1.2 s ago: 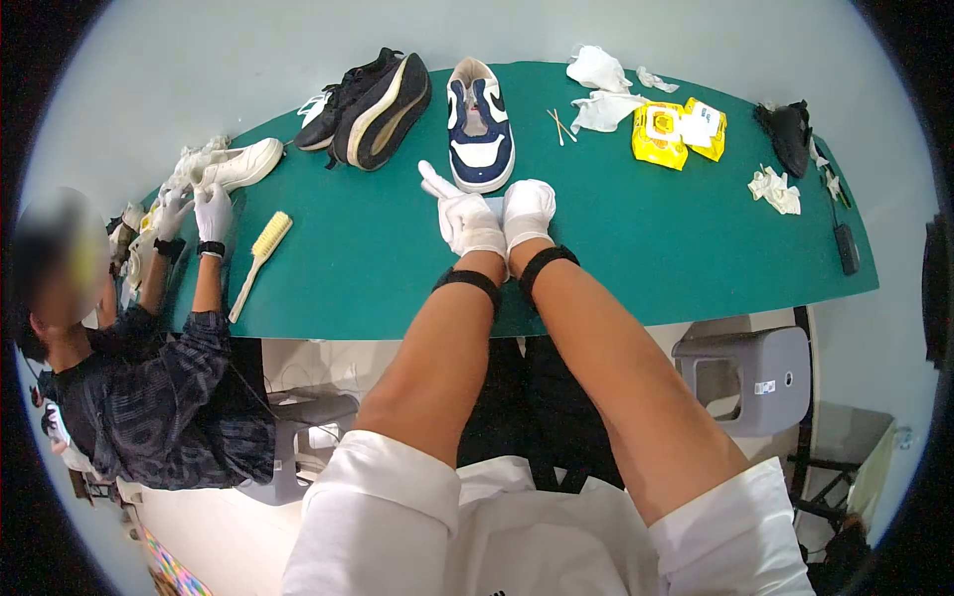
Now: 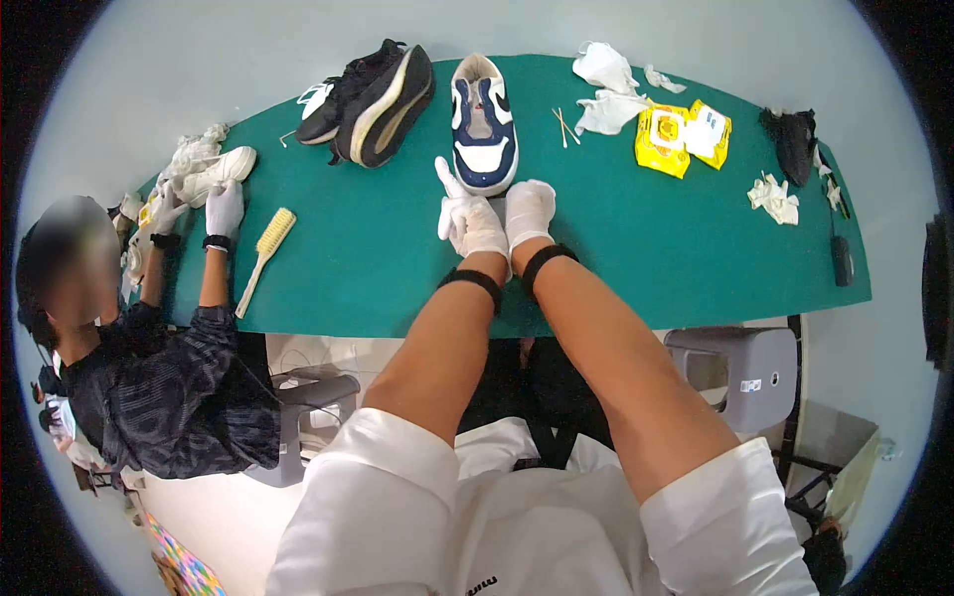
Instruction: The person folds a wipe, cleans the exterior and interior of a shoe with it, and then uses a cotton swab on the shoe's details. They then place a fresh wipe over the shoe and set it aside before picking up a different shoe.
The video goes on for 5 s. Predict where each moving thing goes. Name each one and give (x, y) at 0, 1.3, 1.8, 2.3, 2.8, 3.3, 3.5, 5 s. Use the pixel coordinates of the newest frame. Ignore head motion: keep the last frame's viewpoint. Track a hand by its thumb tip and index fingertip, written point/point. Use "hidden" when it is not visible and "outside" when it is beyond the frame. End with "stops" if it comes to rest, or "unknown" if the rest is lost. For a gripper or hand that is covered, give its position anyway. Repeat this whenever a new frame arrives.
black sneaker with cream sole: (385, 107) (385, 107) (385, 107) (400, 120) (350, 110) (314, 145) (183, 144) (399, 75)
white wet wipe sheet: (498, 210) (510, 227) stops
left hand: (436, 205)/(436, 171) (423, 213)/(424, 203) (322, 152)/(309, 153) (367, 125)/(373, 140) (382, 161)/(364, 151) (258, 162)/(279, 157) (138, 206)/(159, 184) (389, 127)/(375, 124)
right hand: (520, 187)/(515, 191) (561, 181)/(565, 186) stops

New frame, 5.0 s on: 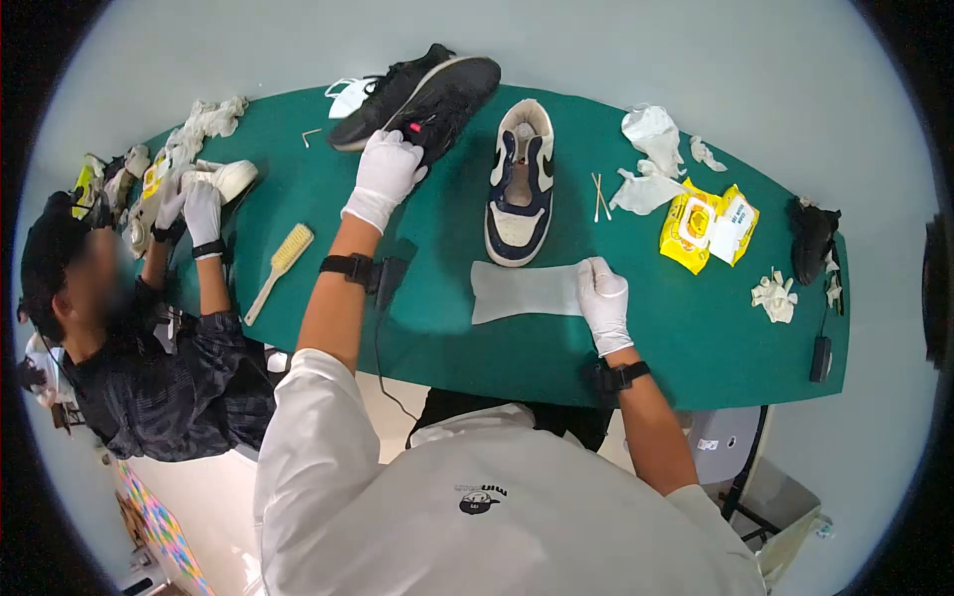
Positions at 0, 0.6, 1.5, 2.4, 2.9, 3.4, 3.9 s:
black sneaker with cream sole: (444, 107) (442, 122) (425, 126) (385, 137) stops
white wet wipe sheet: (528, 291) (530, 290) (527, 290) (529, 291) (541, 304) (527, 306) (515, 241)
left hand: (425, 169)/(410, 162) (416, 165)/(402, 153) (411, 165)/(351, 141) (361, 219)/(356, 211) (499, 303)/(491, 280) (479, 291)/(476, 273) (449, 220)/(412, 186)
right hand: (585, 263)/(587, 269) (584, 263)/(586, 268) (584, 263)/(584, 269) (586, 262)/(584, 263) (586, 286)/(582, 287) (585, 285)/(583, 282) (585, 227)/(592, 214)

